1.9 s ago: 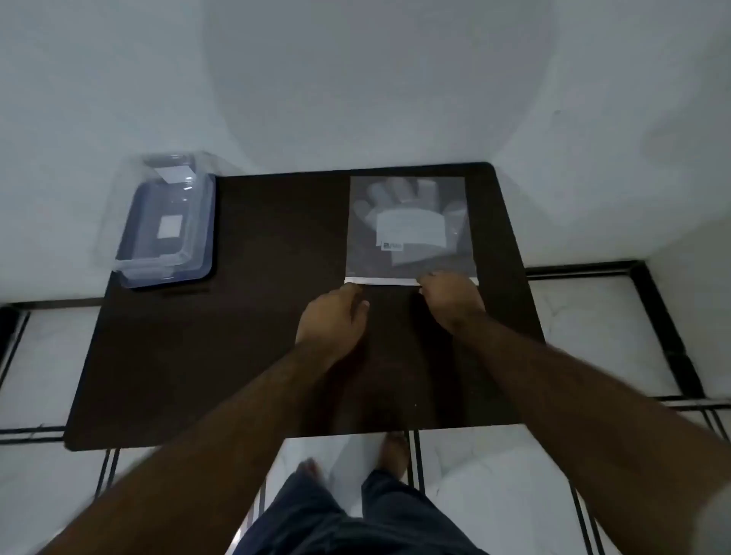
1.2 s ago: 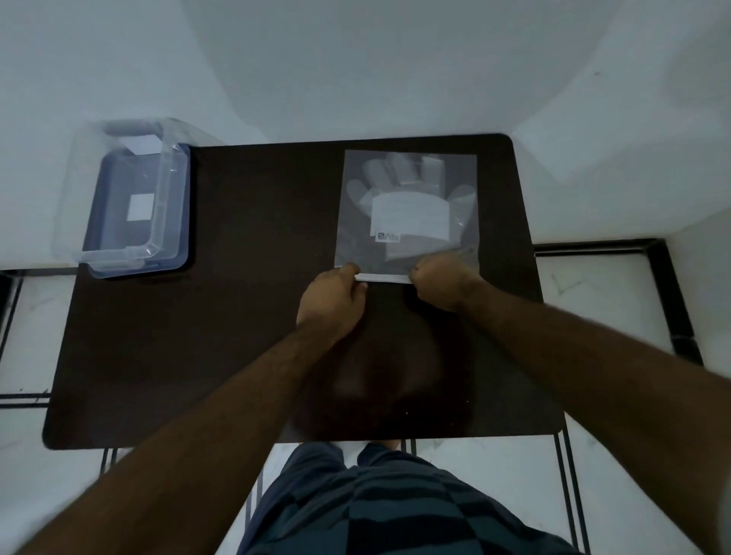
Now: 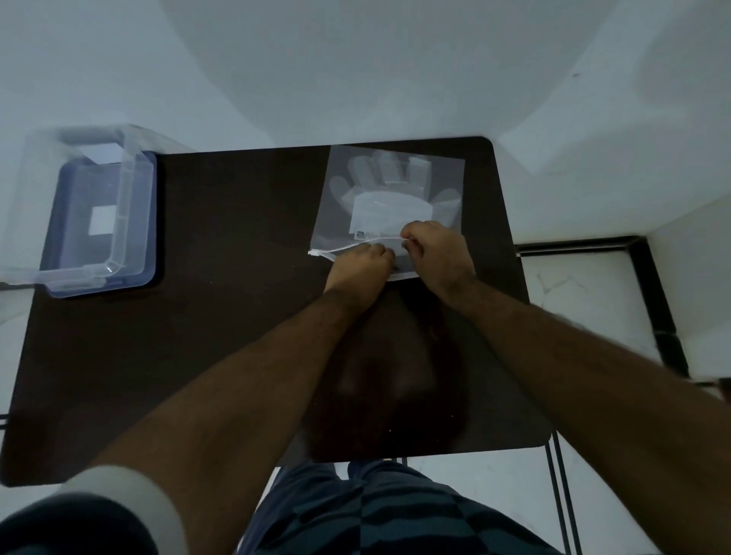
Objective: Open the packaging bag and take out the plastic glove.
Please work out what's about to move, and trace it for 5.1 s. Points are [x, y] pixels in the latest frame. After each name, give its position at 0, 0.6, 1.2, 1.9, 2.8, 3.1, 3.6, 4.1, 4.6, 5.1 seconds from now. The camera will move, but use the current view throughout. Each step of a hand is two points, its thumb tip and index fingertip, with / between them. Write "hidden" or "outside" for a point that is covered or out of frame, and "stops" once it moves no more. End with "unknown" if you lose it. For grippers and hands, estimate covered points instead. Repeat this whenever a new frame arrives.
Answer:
translucent zip packaging bag: [389, 211] [403, 198] [410, 192] [413, 205] [401, 218] [403, 218] [414, 210] [411, 204] [409, 204] [407, 210]
clear plastic glove: [392, 206] [404, 194] [412, 190] [411, 199] [396, 225] [396, 231] [398, 262] [395, 282] [370, 324] [329, 343]
clear plastic glove: [392, 206] [404, 194] [412, 190] [411, 199] [396, 225] [396, 231] [398, 262] [395, 282] [370, 324] [329, 343]
left hand: [386, 268]/[388, 257] [395, 236]/[390, 238] [396, 231]/[393, 233] [397, 240]/[398, 230] [388, 276]/[384, 269] [387, 279]/[385, 273] [386, 317]/[387, 308] [378, 342]/[379, 328] [346, 393]/[349, 377] [304, 428]/[304, 417]
right hand: [407, 240]/[405, 239] [416, 216]/[415, 213] [424, 217]/[424, 213] [399, 264]/[417, 209] [404, 226]/[426, 185] [398, 216]/[419, 182] [405, 211]/[418, 181] [383, 247]/[395, 217] [377, 251]/[385, 224] [324, 381]/[332, 368]

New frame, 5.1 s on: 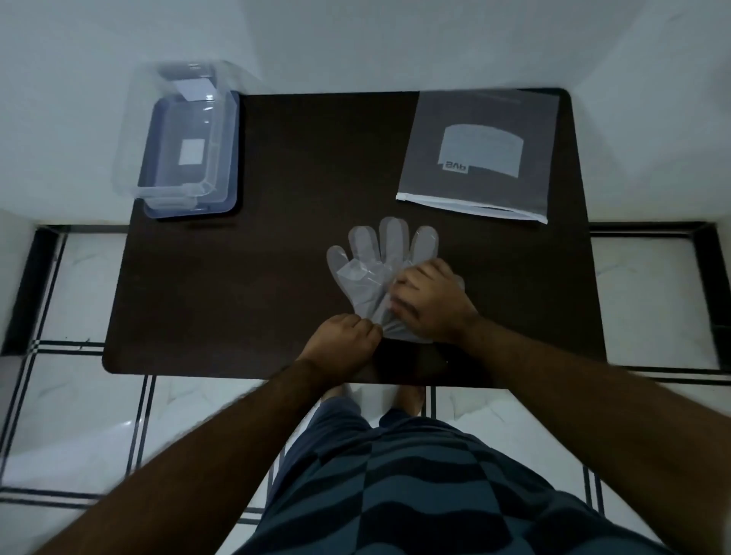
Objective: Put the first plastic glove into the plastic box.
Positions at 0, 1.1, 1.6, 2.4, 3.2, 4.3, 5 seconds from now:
clear plastic glove: [391, 279] [388, 288] [387, 290] [383, 292] [386, 294] [443, 224] [437, 116]
clear plastic glove: [391, 279] [394, 284] [393, 285] [384, 297] [382, 307] [401, 298] [395, 293]
left hand: [366, 350]/[367, 338] [329, 342]/[332, 334] [336, 340]/[339, 332] [357, 338]/[353, 337] [367, 345]/[365, 340] [397, 312]/[406, 297] [394, 8]/outside
right hand: [391, 304]/[396, 297] [347, 357]/[357, 344] [356, 335]/[356, 333] [372, 327]/[371, 322] [401, 302]/[399, 292] [445, 171]/[443, 162] outside

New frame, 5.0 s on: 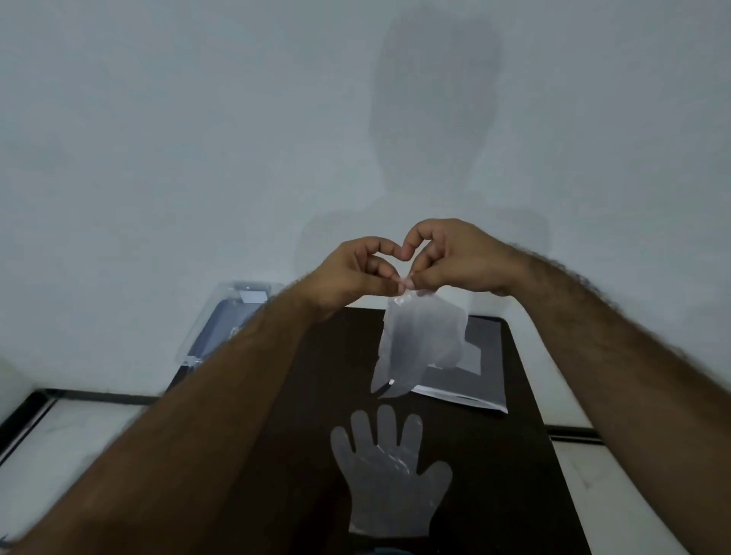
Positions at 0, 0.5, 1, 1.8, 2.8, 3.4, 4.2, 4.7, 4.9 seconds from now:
clear plastic glove: [418, 334] [379, 323] [311, 301] [210, 223] [228, 299] [231, 321] [239, 327] [234, 333] [234, 333]
left hand: [398, 292]/[405, 262] [340, 267]/[349, 253] [253, 263]/[259, 263] [182, 191]/[185, 189] [204, 316]/[210, 317] [208, 352]/[213, 352] [211, 336]/[220, 332] [228, 338]/[232, 341] [265, 379]/[268, 382]
right hand: [414, 286]/[408, 261] [417, 292]/[408, 278] [341, 273]/[332, 260] [240, 191]/[233, 190] [243, 325]/[242, 327] [224, 350]/[239, 356] [243, 352]/[237, 327] [265, 349]/[268, 339] [309, 390]/[308, 387]

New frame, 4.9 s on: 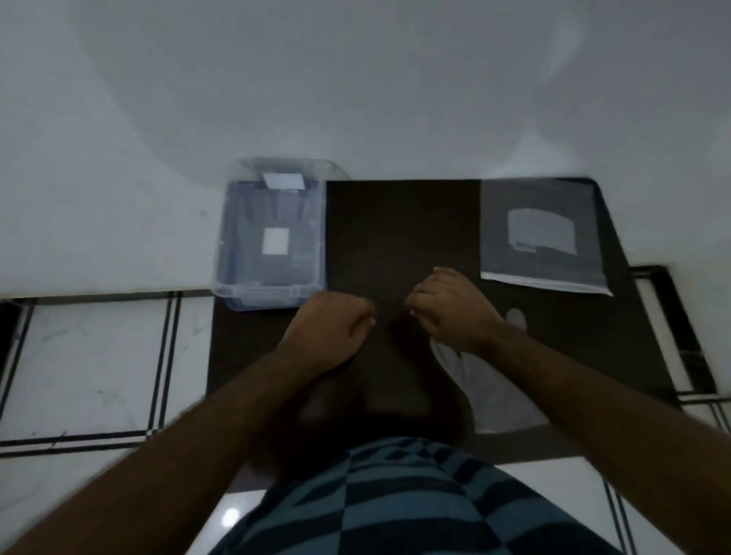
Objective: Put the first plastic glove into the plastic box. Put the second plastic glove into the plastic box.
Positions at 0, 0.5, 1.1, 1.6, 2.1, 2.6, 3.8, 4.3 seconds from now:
clear plastic glove: [491, 383] [490, 372] [491, 370] [461, 315] [351, 238] [254, 108] [276, 230] [281, 236]
left hand: [371, 315]/[372, 315] [488, 423]/[483, 428] [488, 427]/[487, 426] [444, 280]/[447, 277] [311, 182]/[314, 189] [155, 14]/[166, 30] [249, 272]/[246, 270] [258, 277]/[247, 274]
right hand: [419, 314]/[411, 308] [542, 421]/[534, 415] [536, 424]/[528, 419] [524, 289]/[512, 281] [389, 203]/[383, 191] [280, 43]/[269, 36] [290, 278]/[294, 276] [305, 275]/[293, 268]

